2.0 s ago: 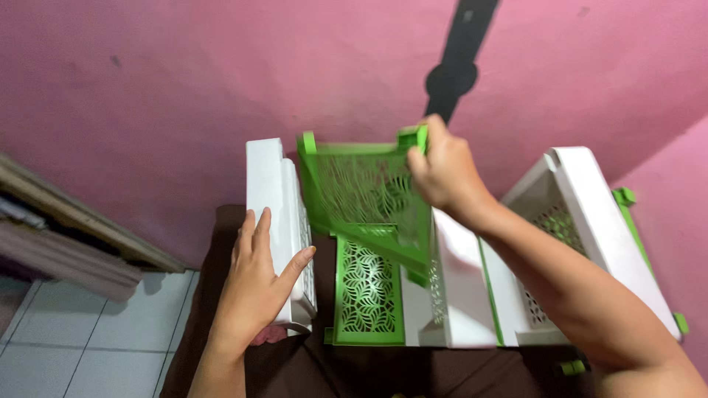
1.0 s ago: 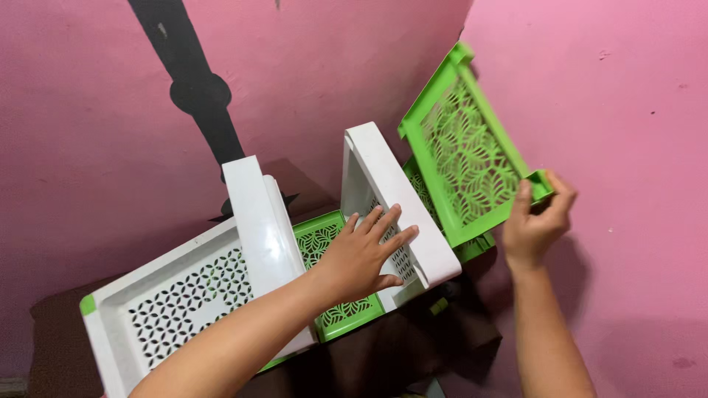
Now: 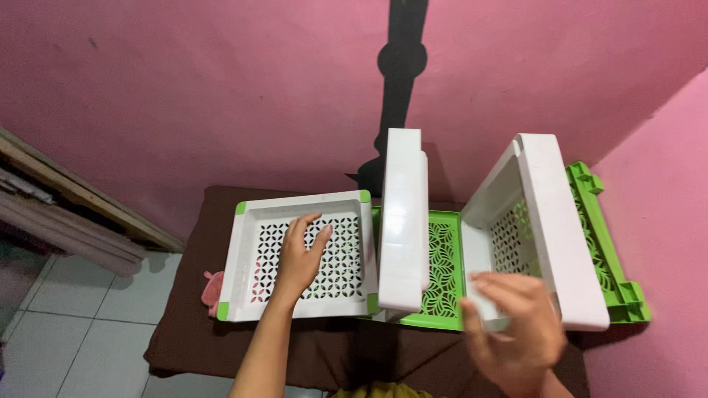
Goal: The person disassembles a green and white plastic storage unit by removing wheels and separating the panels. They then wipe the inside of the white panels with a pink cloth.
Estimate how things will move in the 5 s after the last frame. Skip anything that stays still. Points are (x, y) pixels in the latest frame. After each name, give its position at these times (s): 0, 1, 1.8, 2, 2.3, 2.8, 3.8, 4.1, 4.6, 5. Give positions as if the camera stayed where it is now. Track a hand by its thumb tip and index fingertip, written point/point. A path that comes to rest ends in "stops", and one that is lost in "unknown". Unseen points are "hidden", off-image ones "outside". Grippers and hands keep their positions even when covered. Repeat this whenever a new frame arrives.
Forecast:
white tray with green corners: (301, 256) (291, 259) (277, 242) (273, 238) (247, 253) (252, 246) stops
pink cloth: (212, 292) (212, 292) (162, 277) (151, 274) (138, 270) (255, 266) (554, 343) (533, 338) (541, 334) (541, 334)
left hand: (329, 230)/(319, 216) (211, 270)/(201, 261) (237, 284)/(239, 277) (230, 281)/(223, 271) (147, 280)/(136, 277) (237, 281)/(230, 270) (509, 348)/(521, 318) (534, 324)/(535, 286) (438, 268)/(408, 219) (385, 269)/(385, 249)
right hand: (456, 292)/(474, 279) (353, 271)/(378, 235) (323, 251)/(340, 249) (321, 252)/(337, 256) (299, 261)/(315, 260) (298, 259)/(319, 252) (552, 339)/(561, 324) (569, 339)/(584, 291) (421, 314)/(434, 260) (390, 298)/(417, 267)

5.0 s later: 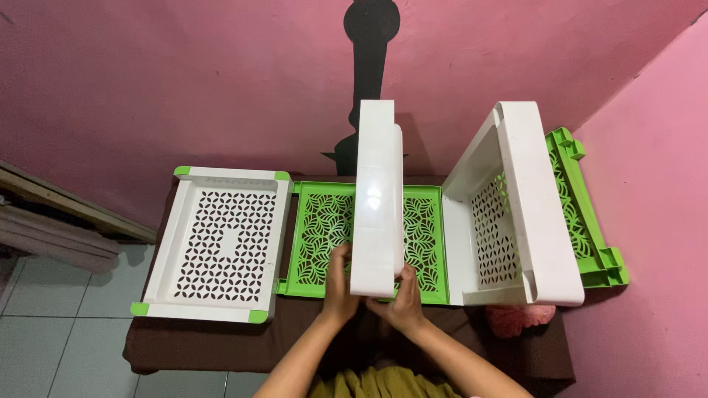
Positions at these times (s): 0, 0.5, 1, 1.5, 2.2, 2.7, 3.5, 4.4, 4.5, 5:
green leaf-pattern panel: (323, 238) (329, 243) (327, 239) (324, 248) (289, 300) (297, 327) (264, 291) (449, 167) (577, 157) (520, 232)
green leaf-pattern panel: (420, 243) (420, 243) (436, 258) (438, 276) (467, 362) (471, 366) (434, 366) (434, 366) (434, 366) (444, 325)
white perforated tray: (377, 199) (394, 186) (399, 180) (410, 185) (405, 202) (364, 220) (367, 211) (350, 214) stops
white perforated tray: (511, 212) (511, 212) (526, 193) (539, 196) (519, 247) (478, 264) (448, 242) stops
left hand: (358, 263)/(358, 242) (357, 295)/(366, 279) (348, 296)/(353, 294) (339, 307)/(334, 304) (323, 358)/(324, 357) (327, 332)/(316, 312) (298, 277)/(266, 265) (408, 313)/(426, 301) (439, 329)/(466, 288) (448, 330)/(435, 308)
right hand: (367, 292)/(392, 259) (378, 281)/(403, 265) (375, 276)/(401, 258) (384, 284)/(403, 268) (390, 312)/(419, 277) (362, 299)/(386, 244) (363, 310)/(370, 273) (478, 230)/(477, 209) (573, 233)/(587, 211) (526, 247)/(547, 233)

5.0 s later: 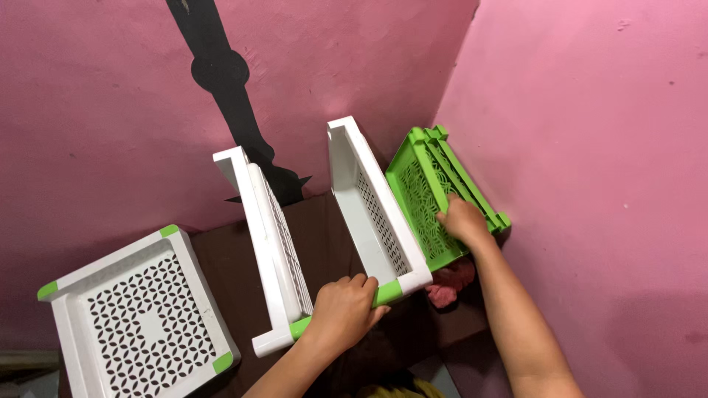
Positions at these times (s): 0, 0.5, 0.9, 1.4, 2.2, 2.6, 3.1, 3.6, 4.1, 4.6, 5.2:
green leaf-pattern panel: (426, 205) (406, 258) stops
green leaf-pattern panel: (348, 310) (336, 313) (312, 324) (318, 326) (296, 317) (249, 337) (293, 313) (285, 250) (234, 225) (230, 224) (262, 204)
white perforated tray: (268, 249) (268, 249) (243, 252) (256, 235) (249, 237) (240, 244) (237, 285) (214, 280) (206, 244) (196, 240) (153, 316)
white perforated tray: (374, 210) (369, 199) (378, 212) (367, 211) (373, 205) (383, 196) (392, 208) (388, 203) (361, 172) (367, 171) (334, 175)
black caster wheel with green mount: hidden hidden hidden hidden hidden hidden (438, 331) (447, 277) (422, 212) (427, 222) (391, 233)
left hand: (385, 313)/(368, 298) (377, 321)/(359, 302) (354, 324)/(328, 313) (282, 294)/(246, 289) (269, 331)/(247, 305) (264, 329)/(251, 312) (228, 277)/(217, 259) (166, 208)/(178, 205) (245, 302)/(211, 280) (223, 297)/(183, 284) (378, 255)/(376, 217)
right hand: (434, 216)/(447, 198) (380, 325)/(372, 276) (394, 302)/(393, 279) (331, 348)/(322, 304) (323, 325)/(325, 298) (333, 304)/(315, 254) (395, 221)/(418, 163) (334, 243)/(307, 174) (310, 285)/(282, 272) (311, 282)/(289, 267) (385, 225)/(383, 220)

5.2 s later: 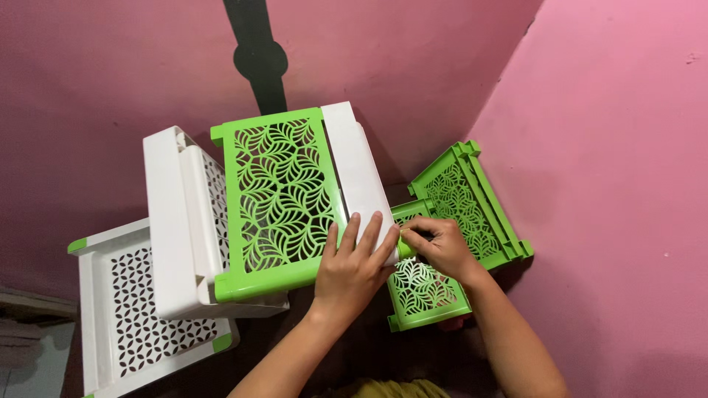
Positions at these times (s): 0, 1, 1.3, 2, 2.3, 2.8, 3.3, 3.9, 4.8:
green leaf-pattern panel: (282, 199) (298, 203) (265, 200) (143, 325) (4, 358) outside (110, 270) (402, 230) (402, 213)
white perforated tray: (360, 177) (361, 188) (366, 186) (316, 208) (263, 223) (255, 252) (207, 264) stops
black caster wheel with green mount: (409, 243) hidden hidden (433, 300) (433, 300) (433, 300) (433, 300) (449, 285) (475, 262)
left hand: (392, 264)/(395, 225) (362, 263)/(376, 223) (320, 254)/(328, 226) (105, 300)/(85, 286) outside outside (173, 337)/(153, 321) (379, 287)/(365, 264) (372, 288)/(375, 281)
right hand: (403, 235)/(403, 230) (372, 283)/(392, 225) (368, 270)/(385, 227) (345, 288)/(342, 252) (277, 314)/(252, 293) (167, 375)/(143, 376) (280, 254)/(267, 248) (426, 234)/(434, 219) (470, 272)/(484, 254)

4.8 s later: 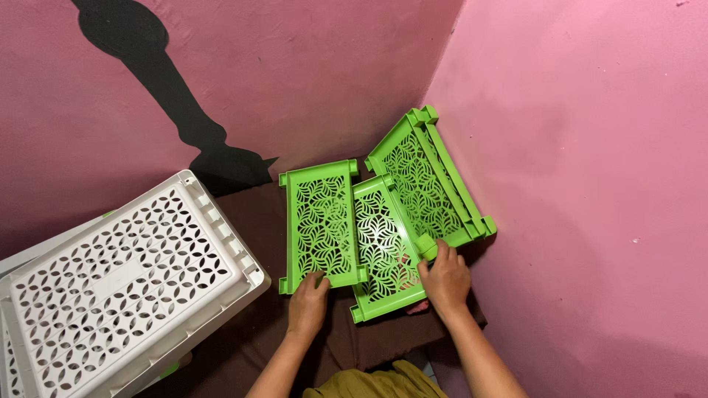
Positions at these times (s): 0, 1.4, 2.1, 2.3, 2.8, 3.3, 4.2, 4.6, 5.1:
green leaf-pattern panel: (385, 245) (398, 212) (421, 251) stops
green leaf-pattern panel: (323, 227) (324, 249) (145, 395) (145, 395) (145, 395) hidden hidden hidden hidden
white tray with green corners: (50, 243) (50, 243) (50, 243) (50, 243) (50, 243) (50, 243) (50, 243) (50, 243) (126, 316)
white perforated tray: (11, 354) (11, 354) (11, 354) (11, 354) (11, 354) (11, 354) (232, 248) (274, 245) (254, 270)
white perforated tray: (124, 287) (124, 287) (166, 277) (219, 252) (318, 218) (377, 268) stops
black caster wheel with green mount: (428, 249) hidden (437, 307) stops
left hand: (322, 290)/(324, 283) (351, 298)/(352, 276) (78, 379)/(67, 388) (159, 339)/(156, 337) (305, 296)/(271, 270) (213, 308)/(200, 295) (200, 296)/(178, 289) (200, 309)/(175, 303) (158, 371)/(161, 373)
right hand: (422, 261)/(436, 241) (359, 233)/(371, 208) (273, 250)/(273, 245) (331, 217)/(330, 206) (417, 207)/(420, 190) (239, 295)/(245, 266) (352, 245)/(359, 221) (362, 245)/(372, 219) (256, 290)/(261, 256)

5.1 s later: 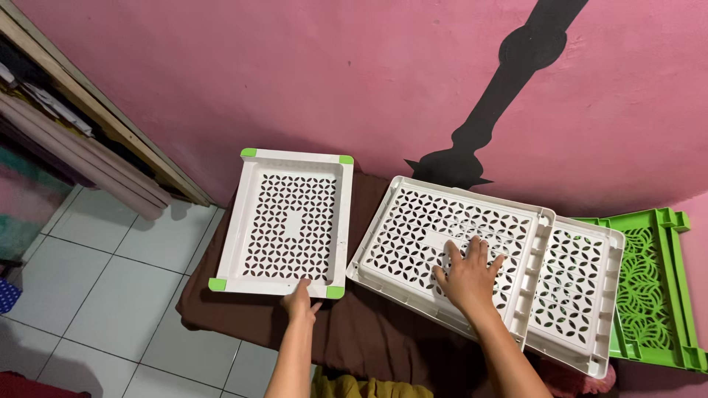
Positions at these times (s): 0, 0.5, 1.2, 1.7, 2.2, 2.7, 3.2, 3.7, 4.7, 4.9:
white tray with green corners: (290, 223) (352, 209) outside outside outside (670, 307) (669, 301) outside (411, 226) (360, 233)
white perforated tray: (448, 252) (619, 346) stops
pink cloth: (581, 381) (581, 381) (581, 381) (572, 369) (678, 369) (536, 314) (535, 306) (548, 308) (392, 298) (403, 214)
left hand: (309, 280)/(301, 282) (322, 290)/(300, 276) (399, 296)/(389, 266) (429, 310)/(421, 276) (425, 305)/(422, 281) (407, 310)/(413, 291) (409, 311)/(415, 292) (416, 307)/(418, 281) (315, 306)/(318, 280) (302, 317)/(286, 281)
right hand: (435, 268)/(450, 243) (460, 257)/(473, 236) (595, 296)/(600, 276) (589, 358)/(616, 354) outside (511, 320)/(523, 314) (498, 331)/(499, 328) (523, 323)/(531, 315) (391, 321)/(389, 306) (397, 248)/(390, 224)

